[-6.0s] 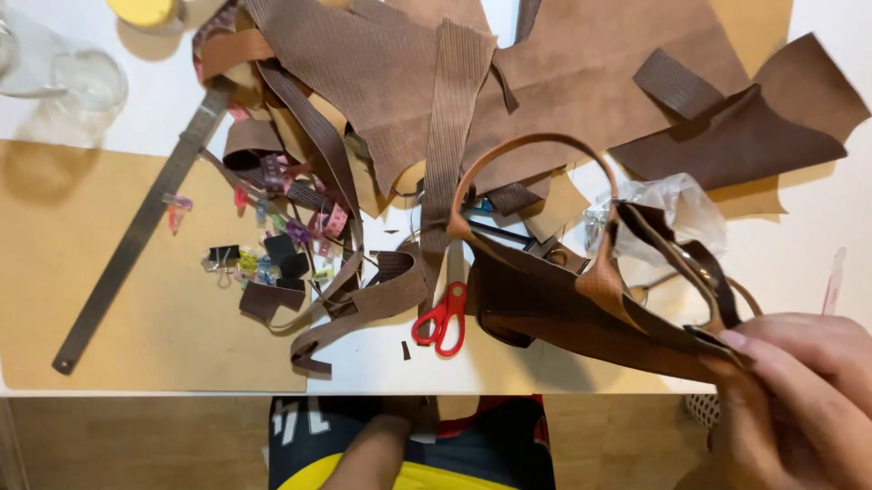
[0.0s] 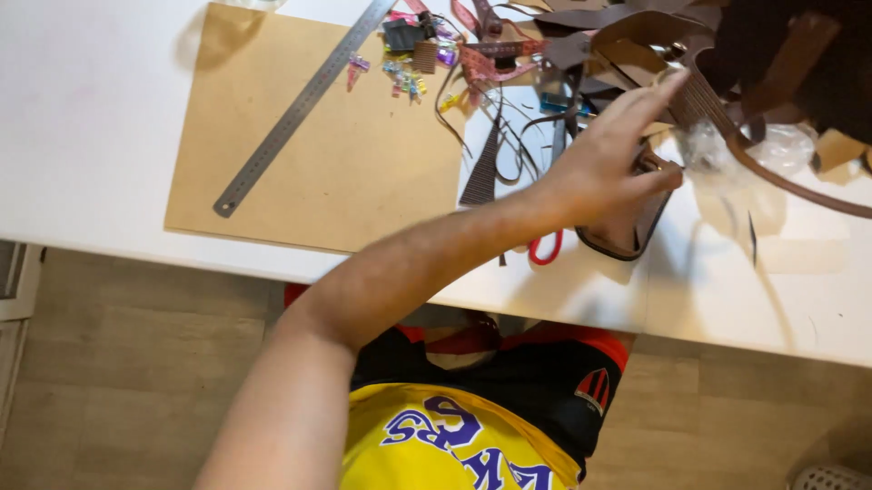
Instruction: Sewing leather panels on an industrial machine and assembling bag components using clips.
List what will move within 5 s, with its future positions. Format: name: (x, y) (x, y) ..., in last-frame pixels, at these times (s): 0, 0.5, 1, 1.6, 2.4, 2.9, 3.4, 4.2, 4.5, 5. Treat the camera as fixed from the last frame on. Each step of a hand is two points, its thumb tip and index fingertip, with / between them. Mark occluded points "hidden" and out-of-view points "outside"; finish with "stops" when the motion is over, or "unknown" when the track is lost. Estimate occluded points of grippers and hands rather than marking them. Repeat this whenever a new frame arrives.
brown leather bag panel with handles and side gusset: hidden hidden (29, 75) (171, 208) (124, 281) (156, 258) (217, 195) (287, 167) (280, 179) (286, 190)

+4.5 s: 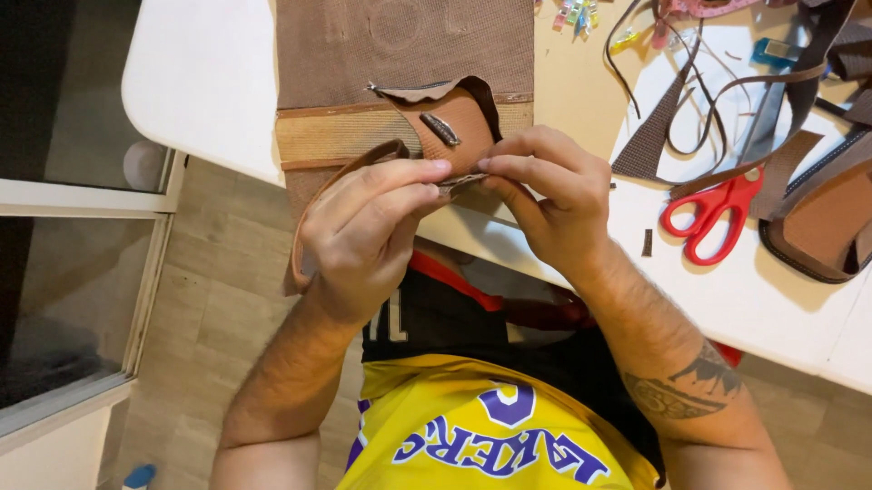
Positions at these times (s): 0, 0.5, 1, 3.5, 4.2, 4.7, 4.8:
brown leather bag panel with handles and side gusset: (402, 122) (407, 137) (401, 157) (393, 144) (389, 148) stops
left hand: (433, 193)/(442, 189) (454, 207)/(453, 209) (461, 264)/(487, 266) (436, 248)/(450, 254) (448, 248)/(451, 255) (458, 250)/(453, 256) (457, 249)/(450, 254)
right hand: (485, 170)/(483, 165) (466, 204)/(467, 193) (495, 231)/(500, 230) unknown

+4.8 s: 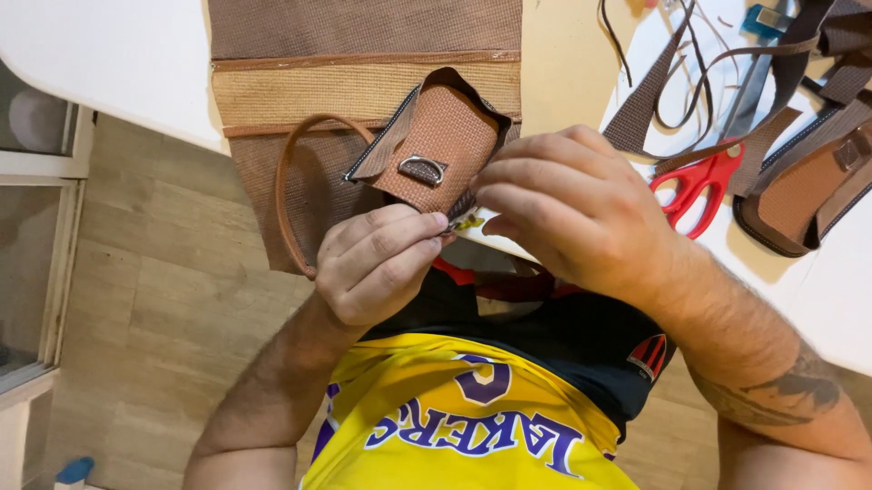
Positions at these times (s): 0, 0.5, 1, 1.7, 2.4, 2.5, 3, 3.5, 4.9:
brown leather bag panel with handles and side gusset: (365, 116) (373, 114) (371, 116) (369, 113) (376, 124) (383, 121) (382, 115) (383, 103) (384, 82)
yellow sewing clip: (467, 222) (441, 204) (444, 225) (472, 258) (523, 282) (528, 278) (528, 277) hidden (614, 199)
left hand: (448, 234)/(440, 240) (440, 222)/(419, 185) (433, 205)/(442, 194) (457, 253)/(470, 244) (522, 220)/(516, 215) (512, 186)/(520, 185) (513, 175)/(524, 183) (545, 110)/(542, 116) (561, 122)/(553, 115)
right hand: (491, 222)/(484, 199) (461, 186)/(471, 187) (462, 192)/(481, 193) (494, 199)/(515, 215) (513, 234)/(512, 248) (517, 232)/(519, 251) (514, 241)/(520, 257) (585, 180)/(586, 180) unknown

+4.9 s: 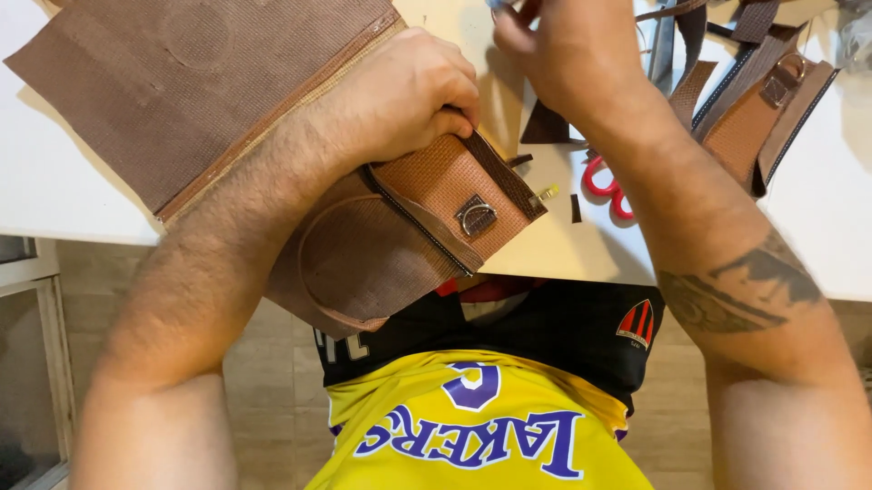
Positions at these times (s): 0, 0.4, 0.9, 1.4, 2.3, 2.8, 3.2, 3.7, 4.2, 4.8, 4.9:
yellow sewing clip: (548, 193) (546, 191) (543, 187) (538, 189) (540, 191) (541, 193) (542, 193) (530, 205) (527, 225) (516, 214) (515, 216)
blue sewing clip: hidden (524, 159) (509, 163) (502, 167) (503, 175) (507, 165) (506, 166) (498, 174) (496, 191) (484, 190) (483, 191)
yellow sewing clip: hidden hidden hidden hidden hidden hidden hidden (507, 132) (478, 160) stops
left hand: (476, 129)/(467, 125) (475, 121)/(466, 128) (474, 120)/(468, 120) (478, 147)/(486, 140) (487, 145)/(475, 146) (437, 105)/(429, 84) (449, 112)/(452, 97) (441, 121)/(440, 120) (434, 129)/(429, 135) (437, 157)/(429, 141) (433, 155)/(427, 143)

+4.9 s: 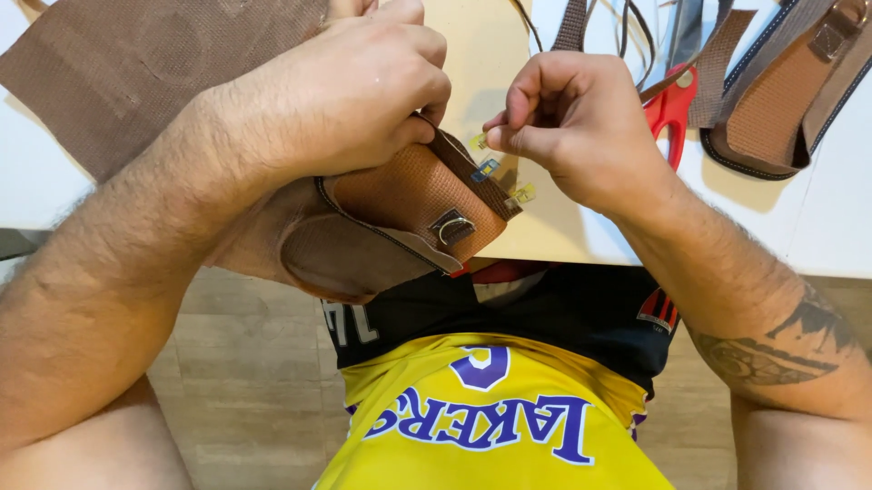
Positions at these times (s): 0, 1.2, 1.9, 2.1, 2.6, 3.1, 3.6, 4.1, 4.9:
brown leather bag panel with handles and side gusset: (272, 136) (272, 137) (276, 143) (280, 145) (254, 149) (252, 155) (249, 158) (259, 158) (278, 205)
yellow sewing clip: (520, 196) hidden (514, 211) (511, 213) hidden hidden hidden hidden hidden
yellow sewing clip: (480, 140) (457, 153) (466, 178) (458, 173) hidden hidden hidden hidden hidden
left hand: (430, 133)/(423, 120) (428, 146)/(422, 133) (426, 172)/(408, 153) (425, 168)/(413, 154) (413, 146)/(405, 135) (402, 134)/(396, 123) (419, 139)/(413, 142) (406, 151)/(393, 118) (386, 263)/(313, 178)
right hand: (485, 141)/(516, 129) (448, 175)/(471, 174) (463, 156)/(482, 167) (455, 156)/(469, 158) (433, 167)/(449, 170) (432, 171)/(451, 179) (439, 177)/(460, 188) (432, 173)/(446, 177) (415, 209)/(429, 205)

